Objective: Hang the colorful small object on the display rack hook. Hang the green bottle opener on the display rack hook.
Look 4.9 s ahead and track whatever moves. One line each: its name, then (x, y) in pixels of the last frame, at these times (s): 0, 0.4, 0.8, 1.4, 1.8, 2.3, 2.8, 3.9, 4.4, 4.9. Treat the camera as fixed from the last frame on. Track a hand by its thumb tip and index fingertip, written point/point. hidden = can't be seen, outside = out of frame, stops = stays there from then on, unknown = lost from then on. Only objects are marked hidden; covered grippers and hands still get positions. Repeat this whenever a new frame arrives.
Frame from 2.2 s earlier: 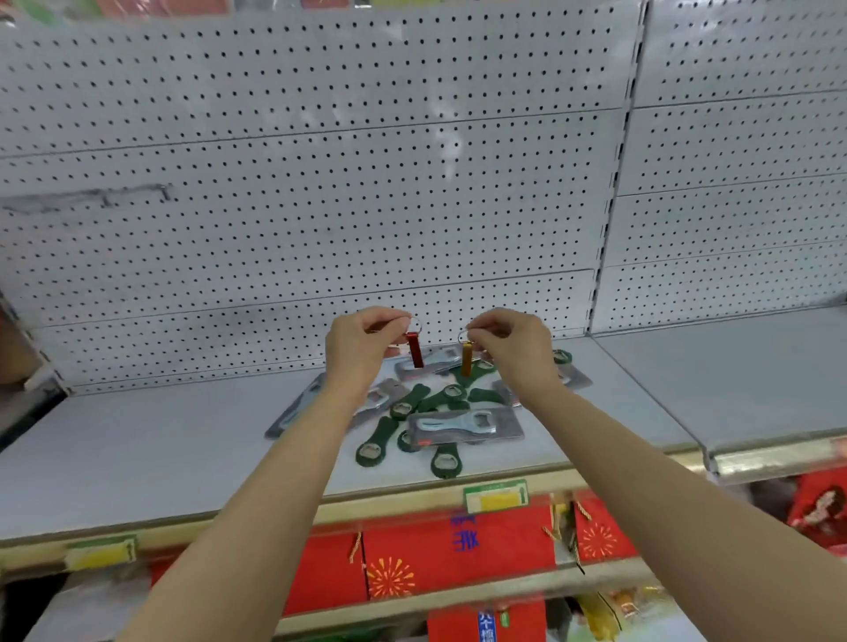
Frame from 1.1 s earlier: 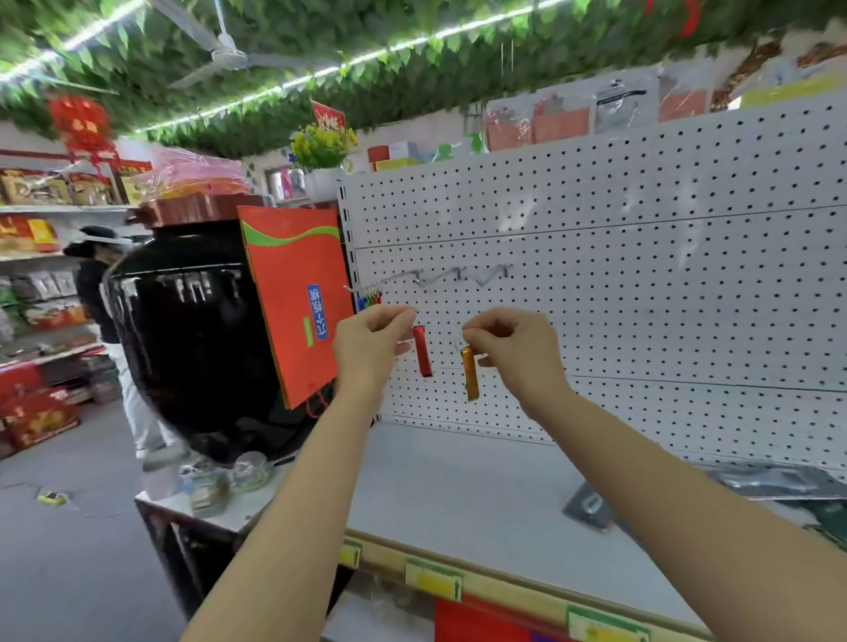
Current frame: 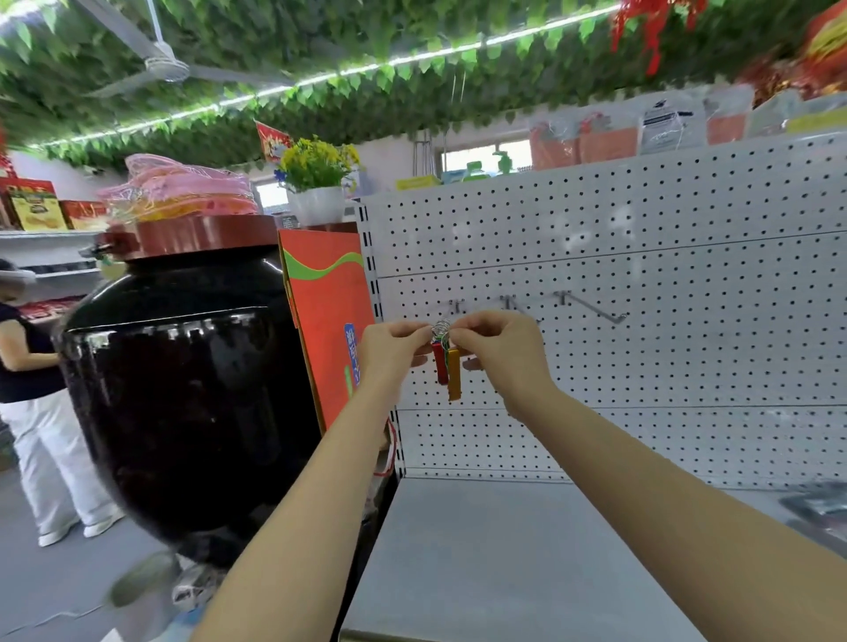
gold keychain opener: (454, 373) (446, 363) stops
left hand: (430, 331)/(433, 329) (409, 348)/(432, 317) (390, 361)/(436, 319) (406, 369)/(407, 351) (470, 465)/(458, 452) (782, 471)/(758, 447) outside outside outside outside
right hand: (450, 332)/(450, 331) (443, 323)/(440, 322) (437, 322)/(433, 320) (466, 338)/(461, 336) (585, 423)/(586, 403) outside outside outside outside outside

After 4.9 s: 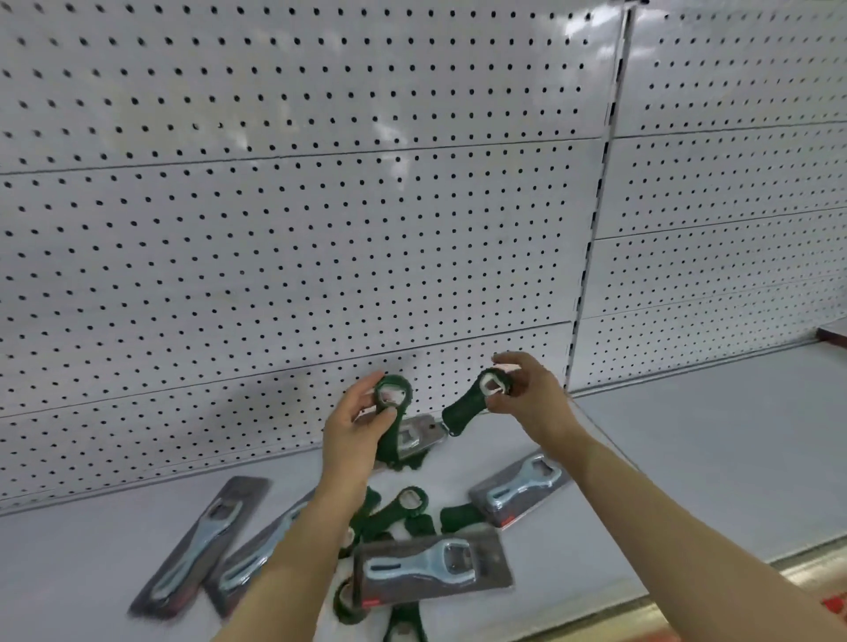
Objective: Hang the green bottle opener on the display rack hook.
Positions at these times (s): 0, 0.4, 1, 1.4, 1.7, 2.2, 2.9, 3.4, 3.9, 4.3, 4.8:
green bottle opener: (390, 417) (247, 423) outside outside outside outside outside outside hidden hidden hidden
green bottle opener: (474, 400) (358, 419) outside outside outside outside outside outside outside outside outside
left hand: (394, 410)/(386, 374) (257, 422)/(237, 372) outside outside outside outside outside outside outside outside outside
right hand: (487, 401)/(491, 363) (372, 407)/(378, 369) outside outside outside outside outside outside outside outside outside

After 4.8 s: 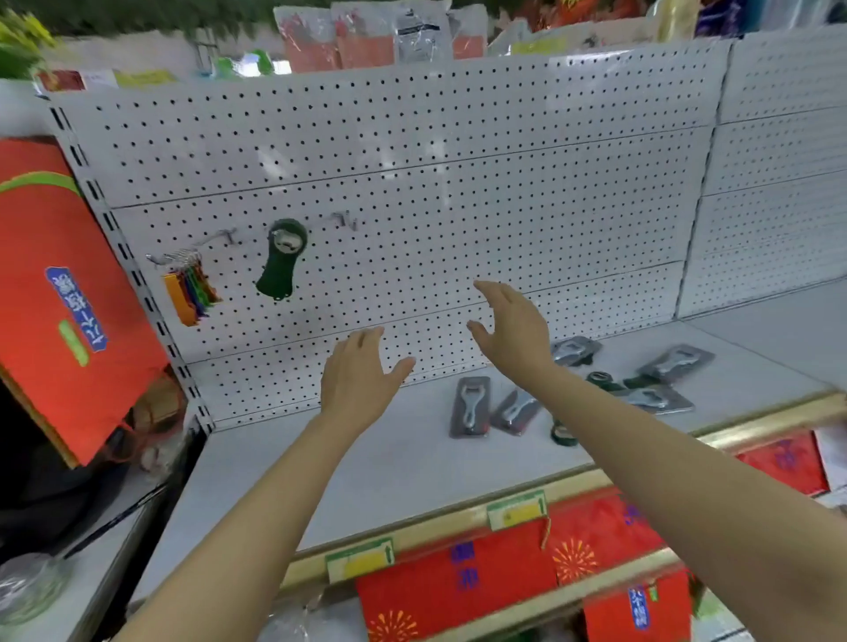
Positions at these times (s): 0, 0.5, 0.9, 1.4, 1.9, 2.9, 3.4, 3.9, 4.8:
green bottle opener: hidden (596, 381) (596, 381) (598, 382) (584, 364) (578, 345) (510, 333) (433, 333) (283, 257)
green bottle opener: hidden hidden (640, 382) (640, 382) (660, 380) (623, 355) (566, 338) (476, 335) (317, 296)
packaged light blue bottle opener: (675, 364) (675, 364) (675, 364) (675, 364) (713, 354) (718, 368) stops
left hand: (410, 351)/(379, 324) (571, 378)/(546, 351) (608, 394)/(599, 381) (599, 381)/(587, 380) (601, 368)/(578, 353) (596, 340)/(572, 327) (514, 328)/(502, 311) (437, 323)/(422, 301) (281, 257)/(263, 231)
right hand: (470, 318)/(479, 280) (668, 361)/(668, 326) (683, 383)/(682, 363) (672, 375)/(653, 361) (666, 375)/(653, 369) (622, 345)/(621, 335) (576, 345)/(575, 341) (479, 360)/(465, 341) (323, 317)/(314, 300)

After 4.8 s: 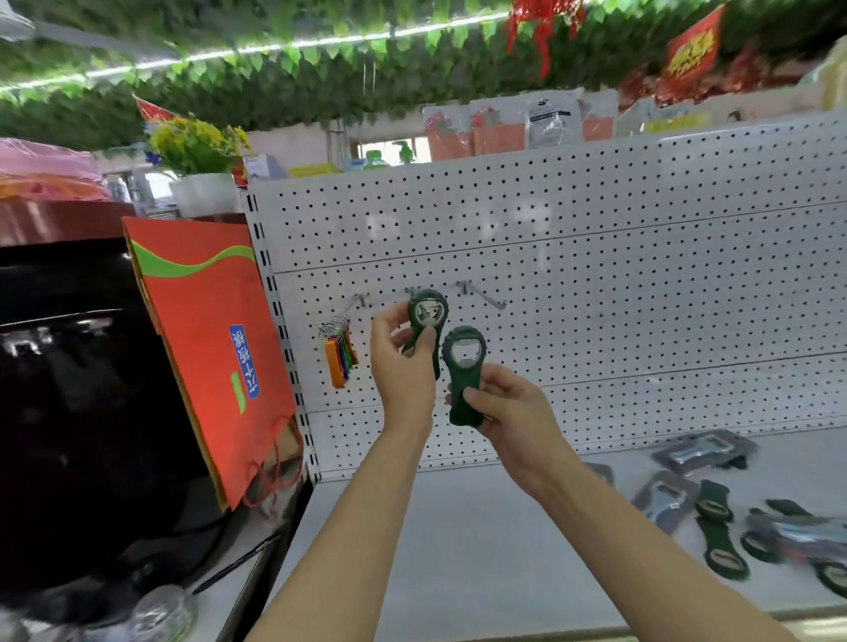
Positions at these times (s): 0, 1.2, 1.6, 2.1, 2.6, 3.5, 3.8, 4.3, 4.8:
green bottle opener: (427, 331) (414, 345) hidden hidden hidden hidden hidden hidden hidden
green bottle opener: (464, 376) (432, 340) (431, 334) (424, 329) stops
green bottle opener: (784, 509) (784, 509) (784, 509) (784, 509) (784, 509) (784, 509) (797, 516) (801, 525) (764, 471)
green bottle opener: (831, 576) (831, 576) (831, 576) (831, 576) (831, 576) (831, 576) (831, 576) (831, 576) (818, 553)
packaged light blue bottle opener: (803, 537) (803, 537) (803, 537) (803, 537) (803, 537) (803, 545) (834, 552) outside outside
left hand: (426, 332)/(415, 308) (387, 346)/(421, 291) (395, 341)/(424, 292) (422, 401)/(409, 366) (564, 440)/(544, 405) (748, 492)/(781, 487) (803, 508)/(824, 514) (800, 525)/(783, 500) (771, 480)/(765, 477)
right hand: (466, 396)/(457, 377) (432, 354)/(431, 340) (430, 348)/(429, 342) (494, 392)/(502, 368) (683, 427)/(682, 395) (833, 552)/(808, 504) outside/(839, 514) outside (822, 573)/(845, 556)

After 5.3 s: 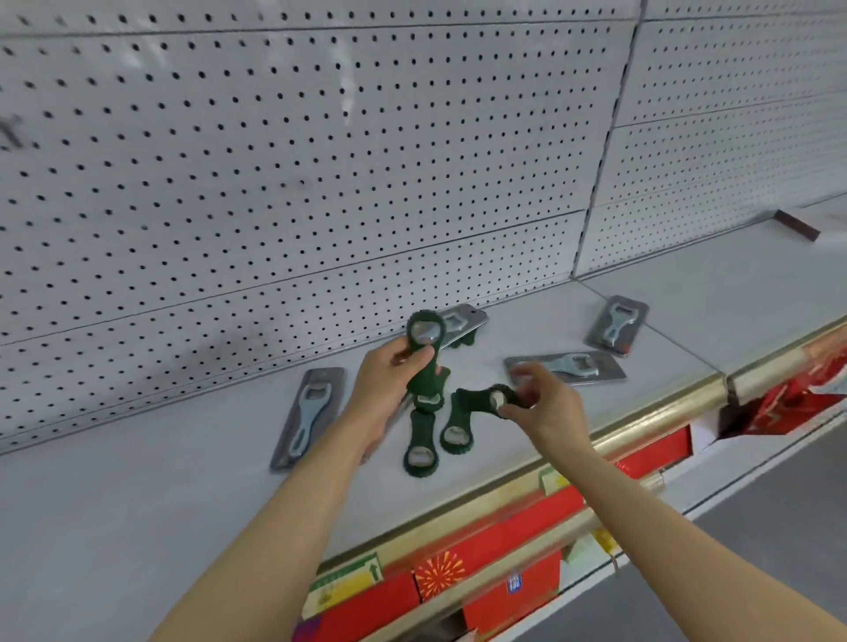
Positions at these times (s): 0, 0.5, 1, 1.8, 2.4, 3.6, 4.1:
green bottle opener: (423, 352) (241, 449) outside outside outside hidden hidden
green bottle opener: (484, 400) (361, 438) outside outside outside outside outside
left hand: (430, 349)/(435, 343) (260, 440)/(223, 378) outside outside outside outside outside
right hand: (501, 409)/(508, 380) (389, 423)/(386, 391) outside outside outside outside outside

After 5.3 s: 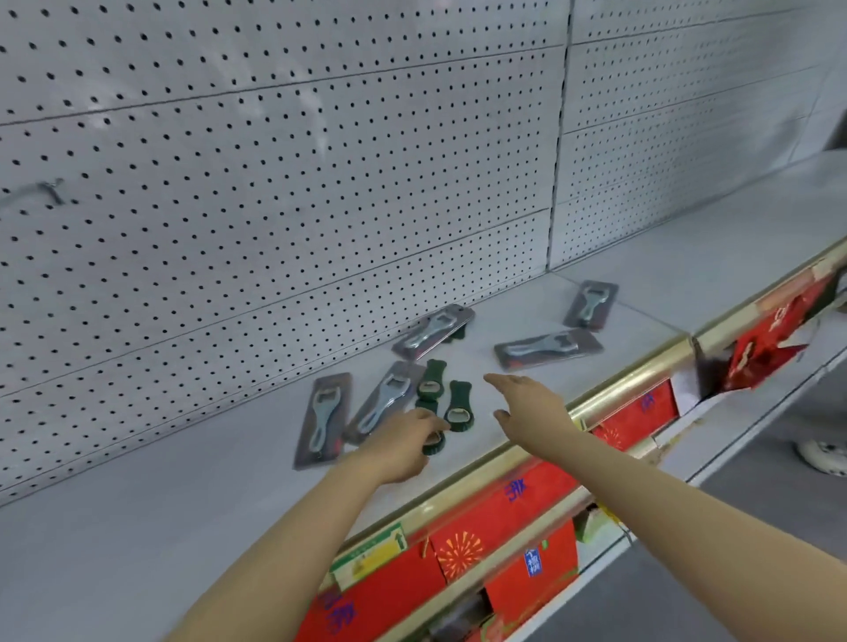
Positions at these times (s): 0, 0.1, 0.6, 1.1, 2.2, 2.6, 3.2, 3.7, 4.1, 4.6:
green bottle opener: (429, 429) (430, 431) (429, 431) (455, 403) outside outside outside outside hidden hidden
green bottle opener: (459, 405) (459, 405) (463, 406) (502, 387) (86, 417) outside outside outside outside outside
left hand: (415, 445)/(445, 420) (416, 432)/(448, 416) (417, 437)/(444, 417) (460, 411)/(461, 389) outside outside outside outside outside outside
right hand: (496, 406)/(485, 366) (496, 405)/(478, 371) (473, 406)/(455, 393) (510, 391)/(486, 365) (98, 426)/(81, 342) outside outside outside outside outside

